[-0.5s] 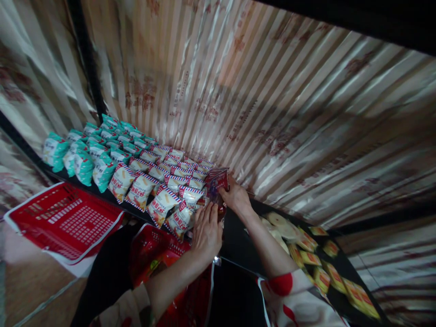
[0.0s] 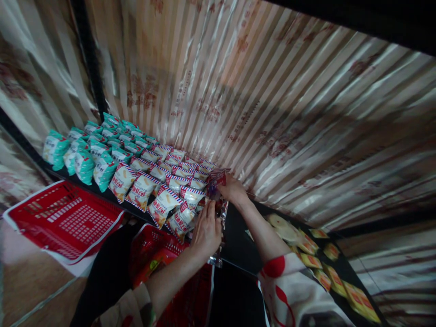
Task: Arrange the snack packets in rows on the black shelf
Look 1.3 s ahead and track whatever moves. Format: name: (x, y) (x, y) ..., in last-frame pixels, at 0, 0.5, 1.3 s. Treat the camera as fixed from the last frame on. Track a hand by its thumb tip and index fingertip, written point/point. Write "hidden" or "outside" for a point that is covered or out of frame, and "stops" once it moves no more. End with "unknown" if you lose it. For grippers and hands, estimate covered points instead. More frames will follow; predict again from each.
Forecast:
red and purple foil snack packet: (217, 188) (216, 191) (213, 199)
left hand: (216, 219)/(214, 202) (202, 227)/(207, 210) (190, 220)/(192, 207)
right hand: (220, 182)/(220, 181) (220, 186)/(222, 182) (217, 194)/(221, 182)

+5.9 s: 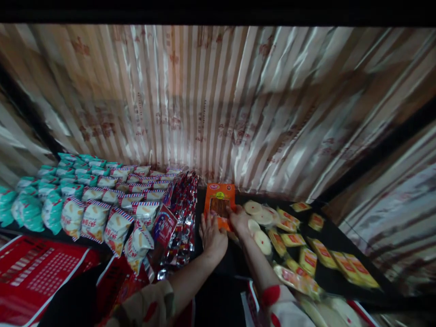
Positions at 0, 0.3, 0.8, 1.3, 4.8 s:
orange snack stick packet: (219, 205) (212, 197) (211, 196) (209, 196) (207, 190)
left hand: (220, 229)/(217, 215) (214, 217)/(213, 207) (213, 213)/(209, 207) (213, 217)/(214, 208) (211, 257)/(198, 235)

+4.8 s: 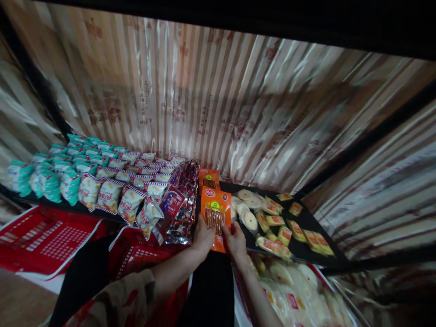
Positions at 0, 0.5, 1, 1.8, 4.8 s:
orange snack stick packet: (215, 218) (212, 190) (211, 187) stops
left hand: (211, 227)/(201, 212) (211, 197)/(210, 197) (209, 194)/(209, 194) (212, 196)/(207, 193) (143, 264)/(147, 264)
right hand: (223, 222)/(224, 221) (221, 192)/(221, 191) (219, 191)/(220, 188) (218, 192)/(217, 190) (142, 281)/(141, 282)

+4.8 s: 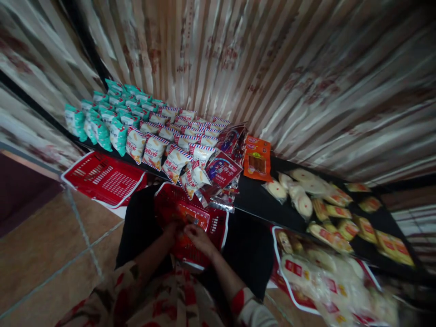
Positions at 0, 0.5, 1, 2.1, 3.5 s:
orange snack stick packet: (190, 223) (192, 255) (233, 257) (262, 174) (256, 169)
left hand: (184, 217)/(187, 218) (189, 260)/(198, 252) unknown
right hand: (185, 231)/(183, 231) (206, 246)/(207, 242) (259, 264)/(256, 251) (279, 173)/(277, 168) (274, 171)/(271, 165)

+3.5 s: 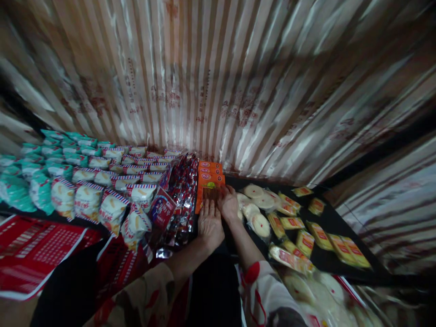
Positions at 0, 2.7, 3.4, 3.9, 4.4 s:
orange snack stick packet: hidden (133, 312) outside (222, 254) (215, 208)
left hand: (221, 224)/(218, 207) (132, 310)/(142, 292) outside unknown
right hand: (222, 193)/(220, 187) (148, 296)/(151, 286) outside/(216, 297) (235, 253)/(231, 241) (226, 206)/(223, 199)

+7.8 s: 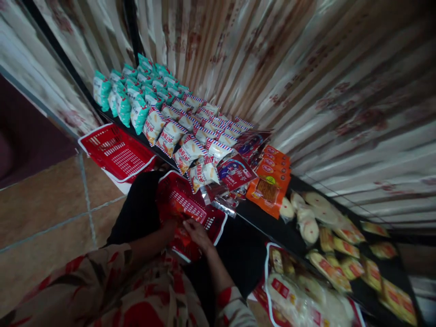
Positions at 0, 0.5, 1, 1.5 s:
orange snack stick packet: (180, 227) (195, 253) (248, 256) (276, 207)
right hand: (184, 224)/(184, 226) (208, 246)/(204, 240) (267, 258)/(257, 253) (291, 206)/(284, 206)

